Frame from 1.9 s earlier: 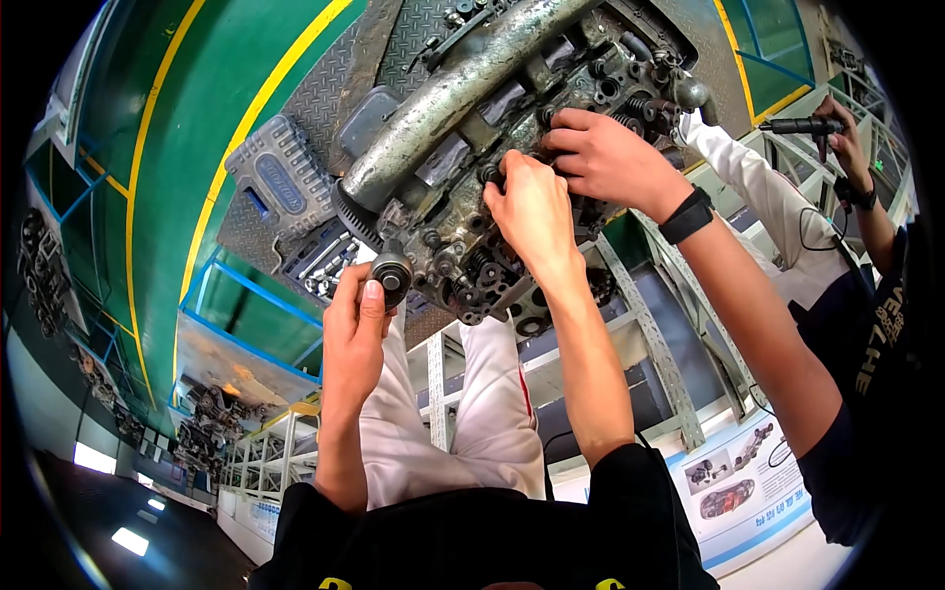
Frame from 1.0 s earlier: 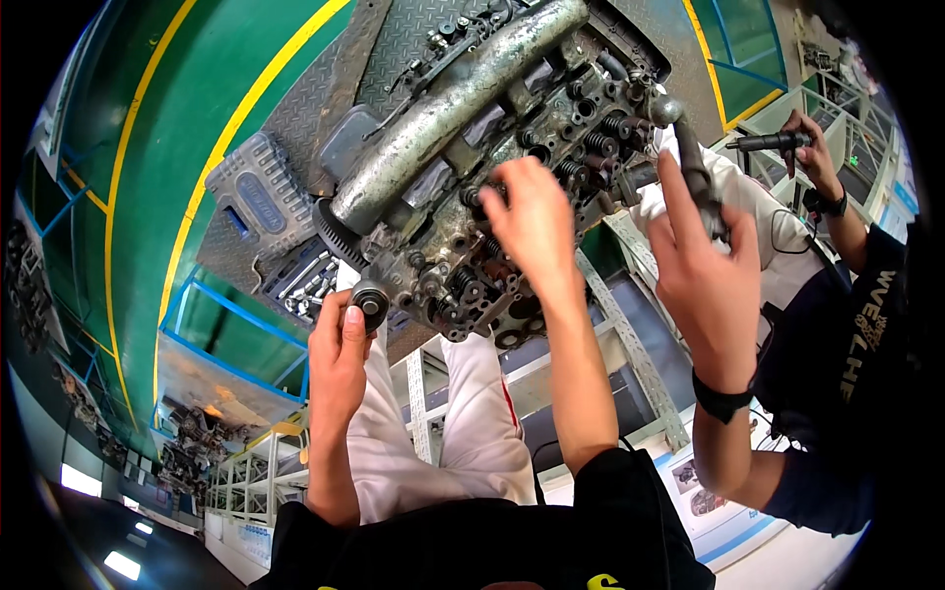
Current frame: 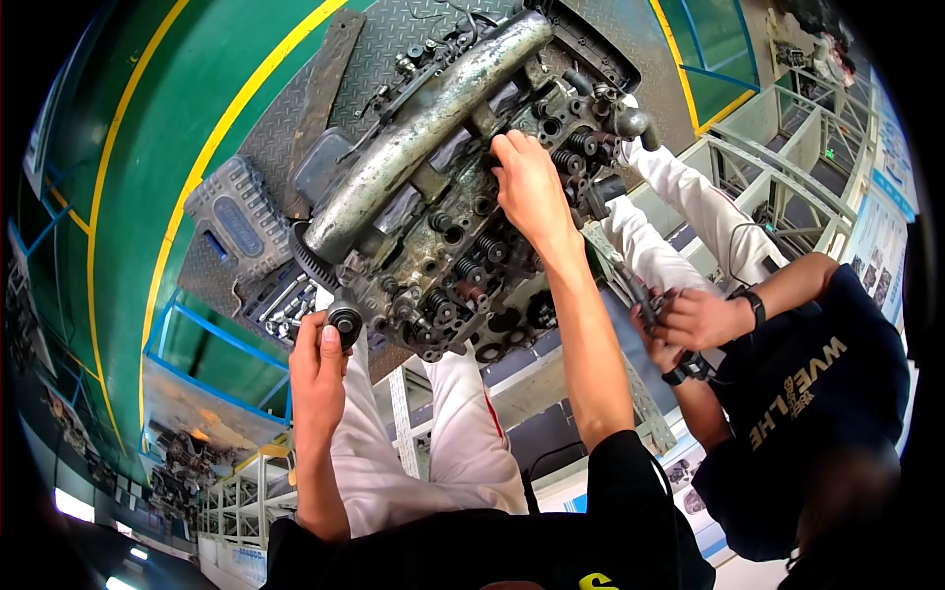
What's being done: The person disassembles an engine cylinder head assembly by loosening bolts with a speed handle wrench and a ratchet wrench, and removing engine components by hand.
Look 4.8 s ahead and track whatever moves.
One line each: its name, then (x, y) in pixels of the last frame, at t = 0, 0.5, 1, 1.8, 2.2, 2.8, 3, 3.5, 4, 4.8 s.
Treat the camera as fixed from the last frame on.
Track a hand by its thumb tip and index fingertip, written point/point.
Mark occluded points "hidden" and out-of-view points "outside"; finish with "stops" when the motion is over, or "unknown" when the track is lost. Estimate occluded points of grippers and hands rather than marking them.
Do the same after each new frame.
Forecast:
ratchet wrench: (343, 324) (343, 324) (343, 326) (341, 328) (338, 335) (313, 342) (324, 342) (380, 345) (541, 308) (521, 214)
dark metal fuel injector: (405, 308) (405, 308) (405, 308) (405, 308) (408, 312) (558, 340) (561, 339) hidden hidden hidden
left hand: (329, 323)/(341, 325) (333, 324)/(343, 325) (328, 329)/(339, 330) (344, 337)/(344, 333) (340, 352)/(338, 346) (314, 362)/(313, 355) (327, 363)/(324, 357) (407, 375)/(403, 362) (567, 321)/(556, 308) (531, 195)/(537, 204)
right hand: (494, 163)/(502, 156) (548, 96)/(562, 114) (547, 109)/(561, 111) (490, 236)/(493, 227) (393, 310)/(423, 295) (579, 352)/(583, 336) (591, 350)/(589, 342) (553, 368)/(546, 366) (553, 224)/(552, 222) (549, 211)/(553, 213)

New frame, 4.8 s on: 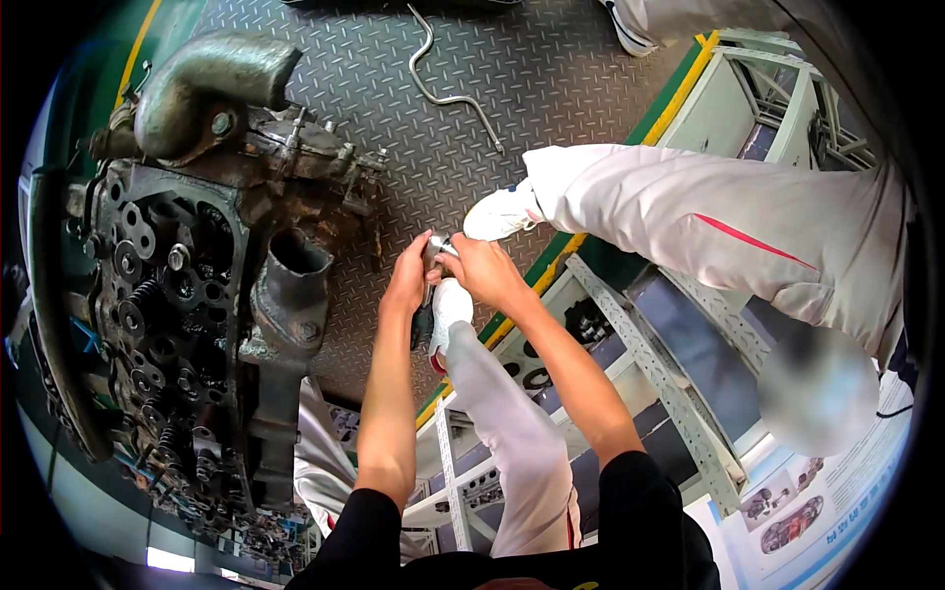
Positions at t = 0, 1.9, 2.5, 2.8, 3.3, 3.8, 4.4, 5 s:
ratchet wrench: (436, 258) (318, 421) hidden hidden hidden hidden hidden hidden
chrome speed handle wrench: (434, 99) outside hidden hidden hidden hidden hidden hidden
dark wrench socket: (434, 263) hidden outside outside outside outside outside hidden
left hand: (424, 231)/(436, 243) (503, 556)/(534, 565) outside unknown
right hand: (442, 255)/(459, 252) outside/(561, 586) outside outside outside outside outside unknown

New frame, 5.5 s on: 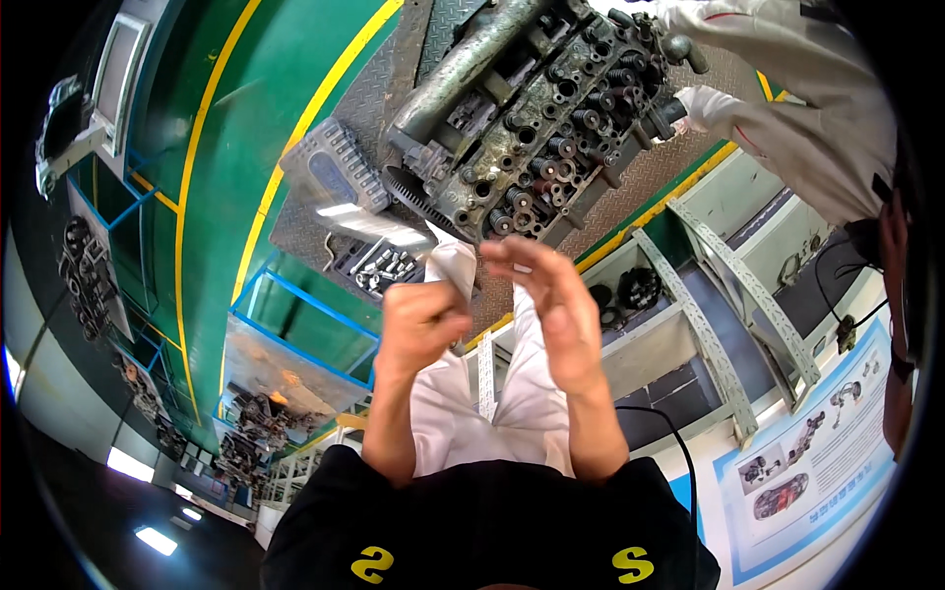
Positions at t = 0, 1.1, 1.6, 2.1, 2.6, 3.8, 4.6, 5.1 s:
chrome speed handle wrench: (428, 265) (569, 255) (578, 234) (595, 188) (563, 267) (597, 212) (523, 169) (594, 258)
left hand: (471, 320)/(442, 323) (594, 252)/(570, 223) (534, 248)/(512, 215) (416, 340)/(404, 328) (461, 315)/(450, 299) (722, 346)/(684, 351) (778, 327)/(734, 349) (758, 352)/(715, 373)
right hand: (522, 311)/(514, 235) (748, 355)/(667, 372) (781, 262)/(727, 300) (786, 194)/(729, 239) (714, 237)/(682, 271) (548, 162)/(550, 162) (511, 178)/(512, 196) (620, 220)/(619, 239)

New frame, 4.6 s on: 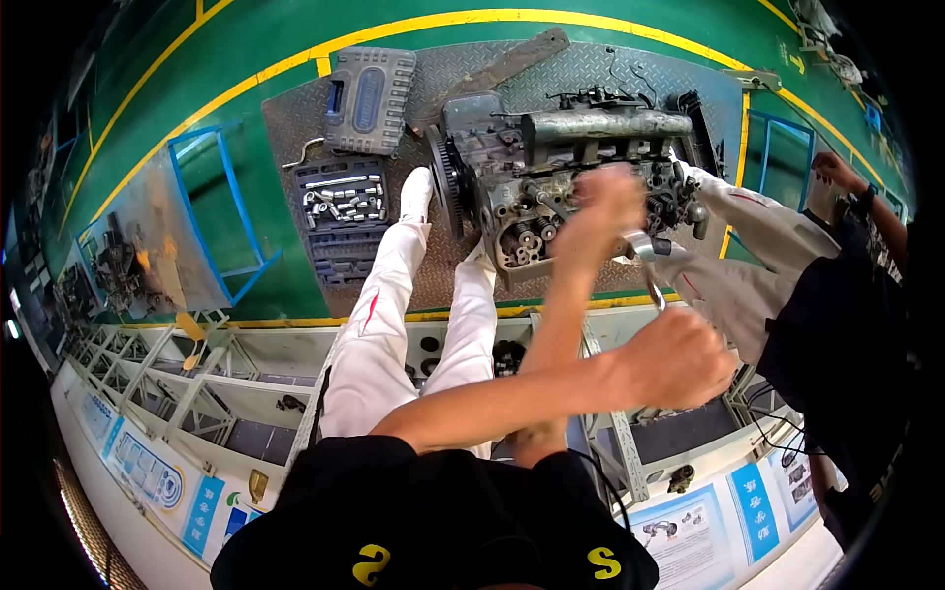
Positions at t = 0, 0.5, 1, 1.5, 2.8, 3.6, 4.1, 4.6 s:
chrome speed handle wrench: (623, 218) (615, 295) (574, 241) (641, 291) (630, 302) (700, 321) (665, 272) (653, 256)
dark wrench socket: (538, 192) (534, 188) (553, 194) (573, 200) (540, 194) (615, 195) (615, 179) (654, 192)
left hand: (729, 366)/(699, 374) (708, 382)/(684, 385) (731, 350)/(700, 365) (719, 397)/(702, 393) (685, 422)/(672, 416) (739, 490)/(736, 478) (756, 342)/(742, 334) (725, 321)/(721, 323)
right hand: (587, 215)/(572, 225) (627, 285)/(619, 296) (690, 284)/(661, 311) (648, 279)/(632, 280) (655, 306)/(637, 315) (728, 332)/(698, 352) (660, 275)/(647, 296) (706, 234)/(691, 247)

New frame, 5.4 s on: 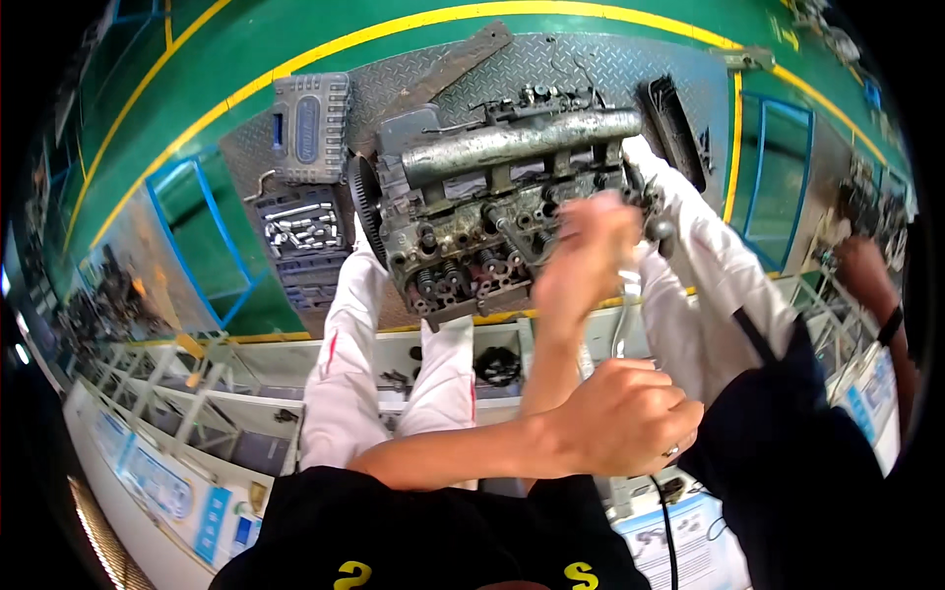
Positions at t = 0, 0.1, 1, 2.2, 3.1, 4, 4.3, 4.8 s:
chrome speed handle wrench: (608, 243) (505, 337) (611, 237) (543, 351) (630, 326) (632, 355) (596, 292) (609, 304)
dark wrench socket: (496, 218) (496, 214) (491, 215) (498, 209) (518, 216) (641, 260) (619, 211) (624, 205)
left hand: (675, 430)/(671, 429) (677, 431)/(674, 426) (691, 434)/(677, 432) (699, 440)/(680, 438) (683, 457)/(656, 463) (719, 506)/(719, 496) (706, 429)/(691, 436) (719, 378)/(704, 386)
right hand: (594, 210)/(578, 219) (507, 316)/(502, 324) (578, 233)/(580, 248) (529, 345)/(550, 357) (627, 307)/(615, 330) (628, 368)/(616, 367) (582, 303)/(572, 306) (565, 302)/(566, 314)

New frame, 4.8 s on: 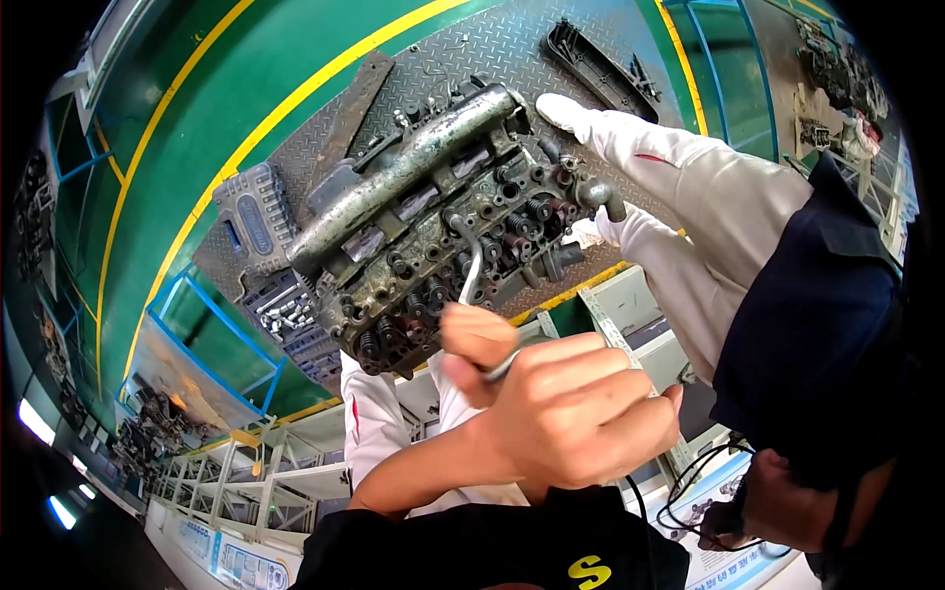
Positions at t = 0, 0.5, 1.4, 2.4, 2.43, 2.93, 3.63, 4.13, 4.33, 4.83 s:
chrome speed handle wrench: (475, 342) (592, 268) (497, 312) (497, 349) (525, 344) (594, 280) (543, 325) (601, 223) (509, 356) (564, 365)
dark wrench socket: (455, 221) (435, 226) (437, 235) (444, 232) (451, 229) (450, 231) (429, 233) (448, 229) (420, 237) (494, 250)
left hand: (653, 393)/(617, 418) (671, 408)/(647, 416) (657, 365)/(623, 405) (714, 364)/(680, 374) (707, 379)/(677, 387) (717, 383)/(703, 377) (722, 384)/(694, 403) (714, 400)/(693, 415) (757, 378)/(728, 387) (789, 470)/(777, 455)
right hand: (442, 347)/(465, 351) (569, 239)/(561, 254) (509, 280)/(522, 303) (488, 311)/(494, 339) (527, 293)/(525, 323) (597, 243)/(582, 280) (569, 282)/(559, 320) (592, 198)/(584, 232) (535, 311)/(542, 344) (545, 363)/(568, 382)

